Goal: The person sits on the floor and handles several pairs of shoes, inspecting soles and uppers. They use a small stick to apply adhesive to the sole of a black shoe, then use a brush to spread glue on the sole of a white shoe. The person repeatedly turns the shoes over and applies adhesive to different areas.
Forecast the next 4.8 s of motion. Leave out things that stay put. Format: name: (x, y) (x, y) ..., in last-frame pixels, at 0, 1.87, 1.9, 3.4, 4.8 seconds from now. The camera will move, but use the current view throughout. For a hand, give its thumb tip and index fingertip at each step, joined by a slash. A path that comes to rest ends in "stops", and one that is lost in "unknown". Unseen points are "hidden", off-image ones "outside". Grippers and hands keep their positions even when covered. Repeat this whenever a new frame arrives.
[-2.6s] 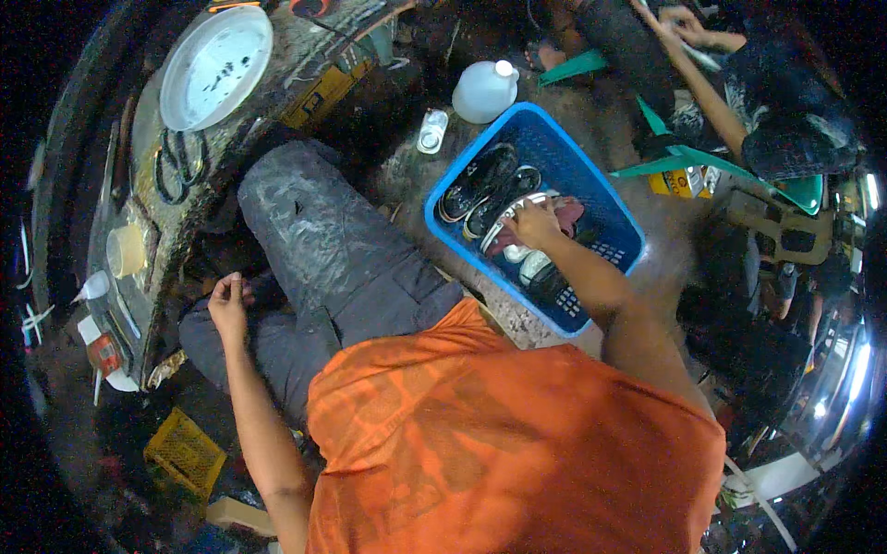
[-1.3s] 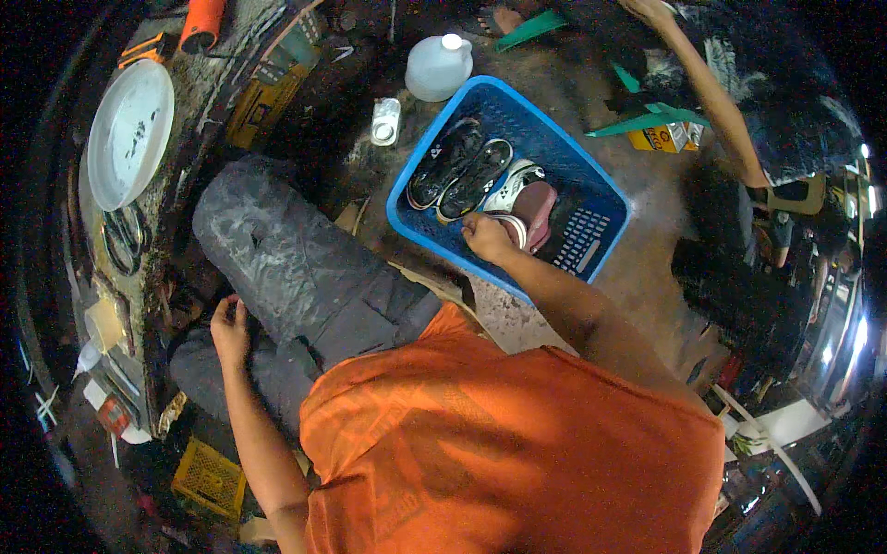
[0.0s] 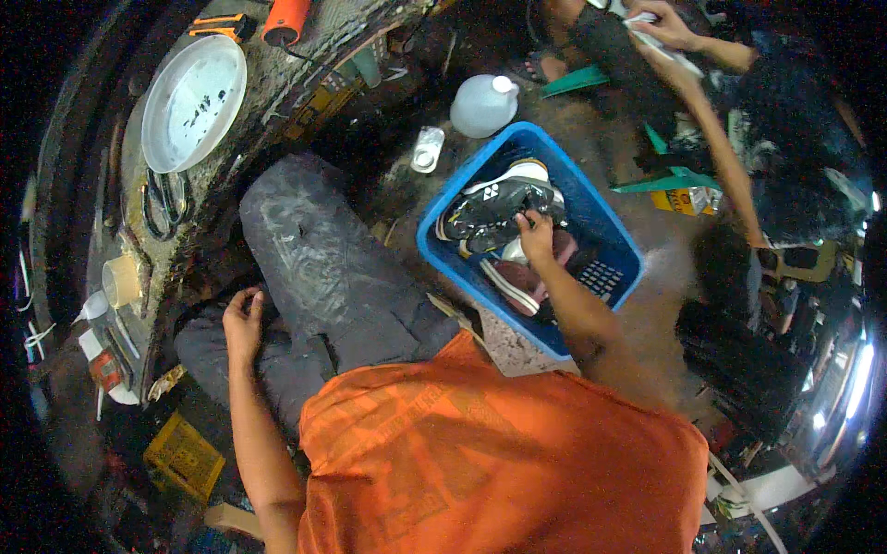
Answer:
pair of black sneakers with yellow soles: (502, 208) (517, 255) (516, 255) (516, 285) (285, 315)
left hand: (259, 293)/(256, 292) (249, 287)/(248, 281) (249, 287)/(248, 281) (248, 287)/(247, 281) (241, 307)/(249, 274)
right hand: (516, 218)/(525, 216) (558, 177)/(544, 156) (559, 176)/(544, 155) (520, 209)/(500, 193) (317, 277)/(347, 198)

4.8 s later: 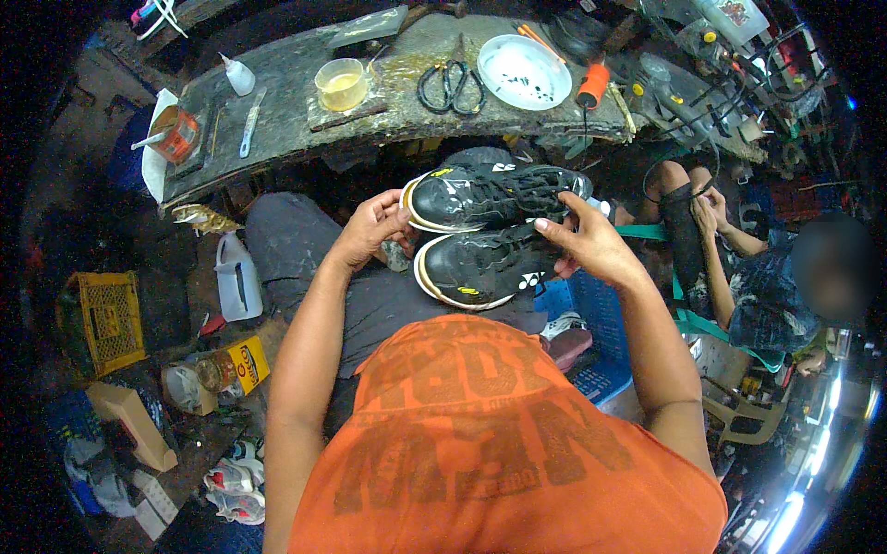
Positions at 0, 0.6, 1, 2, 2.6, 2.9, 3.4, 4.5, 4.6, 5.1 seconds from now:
pair of black sneakers with yellow soles: (492, 231) (487, 232) (491, 232) (470, 223) (446, 216) (446, 213) (436, 209) stops
left hand: (412, 208)/(418, 196) (414, 205)/(416, 202) (414, 210)/(417, 197) (398, 189)/(411, 189) (377, 189)/(396, 192) stops
right hand: (537, 225)/(554, 203) (551, 259)/(549, 190) (542, 261)/(558, 198) (508, 220)/(520, 184) (213, 538)/(222, 500) outside/(271, 539) outside outside/(201, 534) outside/(211, 542) outside

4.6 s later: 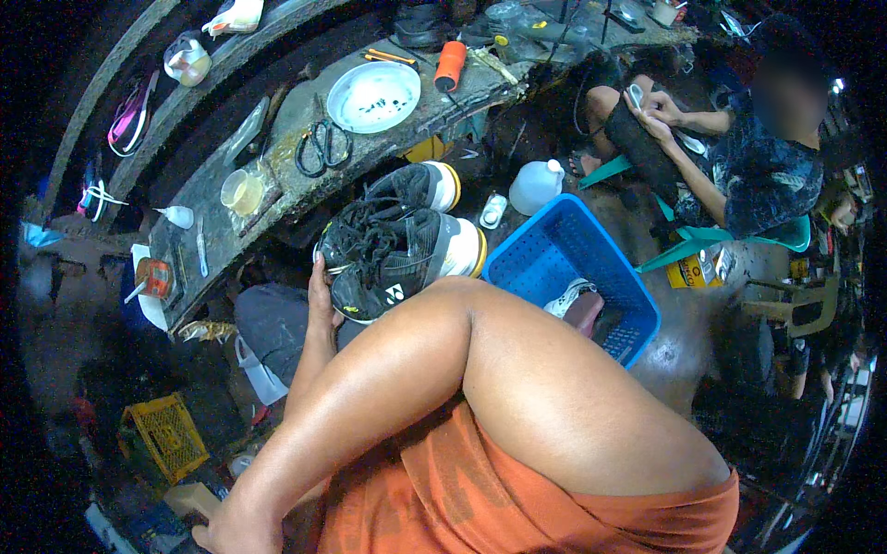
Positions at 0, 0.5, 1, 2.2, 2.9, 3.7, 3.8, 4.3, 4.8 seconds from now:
pair of black sneakers with yellow soles: (394, 244) (393, 244) (408, 265) (395, 250) (386, 254) (579, 265) (574, 278) (531, 274) (531, 274)
left hand: (319, 253)/(342, 247) (320, 253)/(342, 246) (319, 256)/(332, 248) (312, 261)/(330, 256) (315, 257)/(328, 250) (326, 262)/(333, 259) (326, 264)/(332, 262) (338, 276)/(339, 273) (339, 277)/(337, 275)
right hand: outside outside (251, 212)/(245, 239) (503, 274)/(519, 281) (427, 224)/(406, 210) (609, 260)/(610, 252) (595, 264)/(596, 262) (584, 289)/(585, 286) (556, 314)/(568, 313)

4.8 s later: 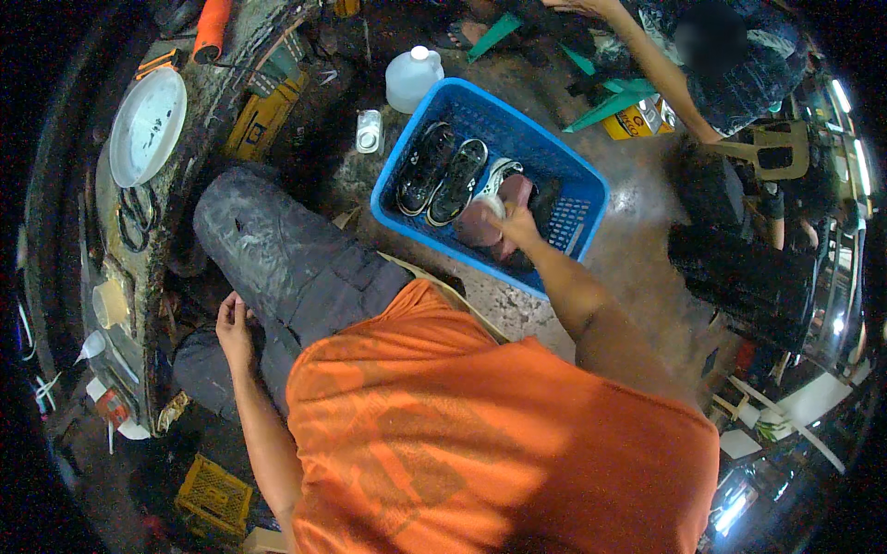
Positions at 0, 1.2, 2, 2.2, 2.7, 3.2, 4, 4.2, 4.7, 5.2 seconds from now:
maroon shoe with white trim: (480, 222) (440, 139) hidden hidden hidden hidden hidden hidden hidden hidden
maroon shoe with white trim: (514, 198) (484, 162) (377, 240) stops
all-black lace-up shoe: hidden hidden (478, 188) (367, 129) (174, 371) (178, 411) (213, 402) (222, 400) (202, 434) (211, 430)
left hand: (239, 296)/(238, 292) (235, 308)/(234, 301) (246, 287)/(245, 281) (216, 298)/(215, 281) (178, 396)/(147, 366) (189, 431)/(163, 425) (227, 439)/(198, 394) (215, 440)/(209, 385) (197, 423)/(149, 406) (204, 411)/(159, 400)
right hand: (485, 214)/(500, 205) (451, 178)/(445, 184) (501, 168)/(490, 166) (406, 157)/(398, 130) (161, 304)/(185, 288) (174, 292)/(179, 287) (209, 309)/(203, 294) (167, 374)/(148, 343) (178, 401)/(172, 387) (183, 397)/(177, 387)

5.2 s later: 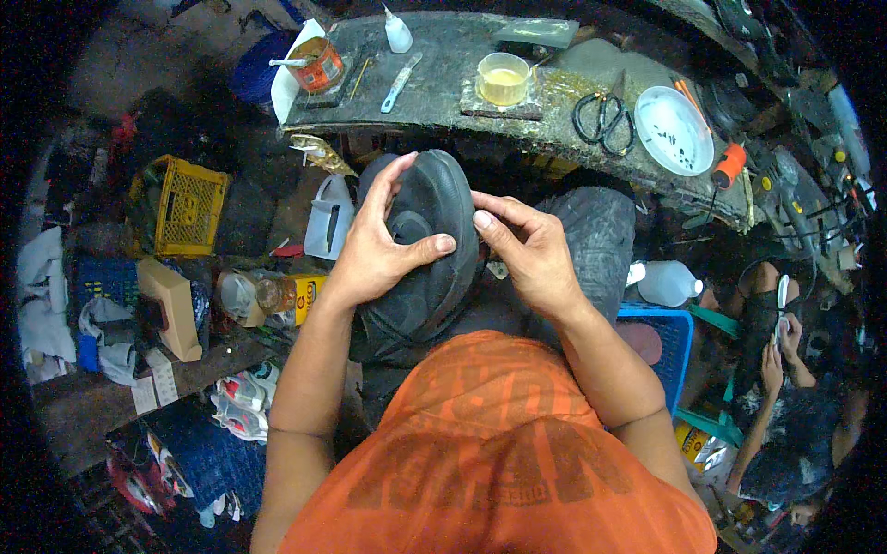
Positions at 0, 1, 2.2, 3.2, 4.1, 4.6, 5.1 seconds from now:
all-black lace-up shoe: (420, 252) (435, 254) (445, 256) (433, 256) (439, 261) (452, 276) (437, 297)
left hand: (453, 244)/(410, 158) (462, 250)/(435, 236) (468, 237)/(448, 236) (451, 248)/(439, 246) (452, 260)/(417, 251) (448, 253)/(407, 261) (461, 272)/(431, 242)
right hand: (476, 218)/(465, 199) (482, 214)/(471, 201) (475, 246)/(482, 201) (486, 236)/(481, 215) (487, 264)/(484, 221) (497, 251)/(499, 211) (499, 247)/(494, 213)

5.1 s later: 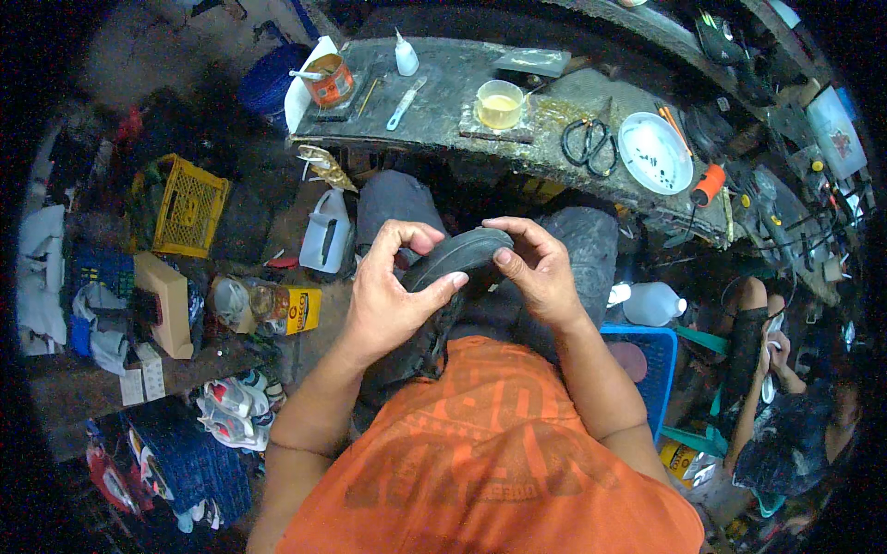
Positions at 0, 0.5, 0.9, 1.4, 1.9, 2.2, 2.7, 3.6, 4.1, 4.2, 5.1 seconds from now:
all-black lace-up shoe: (432, 298) (426, 303) (425, 299) (428, 299) (427, 303) (432, 284) (394, 239) (331, 256) (334, 267) (344, 266) (409, 265)
thin wooden stick: (367, 98) (367, 98) (367, 98) (367, 98) (367, 98) (367, 98) (367, 98) (374, 91) (379, 114) (450, 155) (523, 320)
left hand: (455, 275)/(429, 246) (451, 278)/(443, 244) (452, 274)/(438, 235) (448, 288)/(430, 242) (445, 293)/(432, 250) (433, 275)/(415, 228) (440, 292)/(429, 228) (340, 311)/(302, 267) (368, 304)/(334, 243) (379, 306)/(349, 237) (460, 313)/(465, 241)
right hand: (491, 254)/(487, 225) (480, 255)/(474, 227) (478, 250)/(477, 224) (472, 251)/(470, 225) (473, 258)/(470, 231) (477, 244)/(478, 223) (451, 252)/(449, 240) (390, 103)/(382, 98) (411, 114)/(398, 105) (468, 157)/(420, 123) (515, 312)/(497, 306)

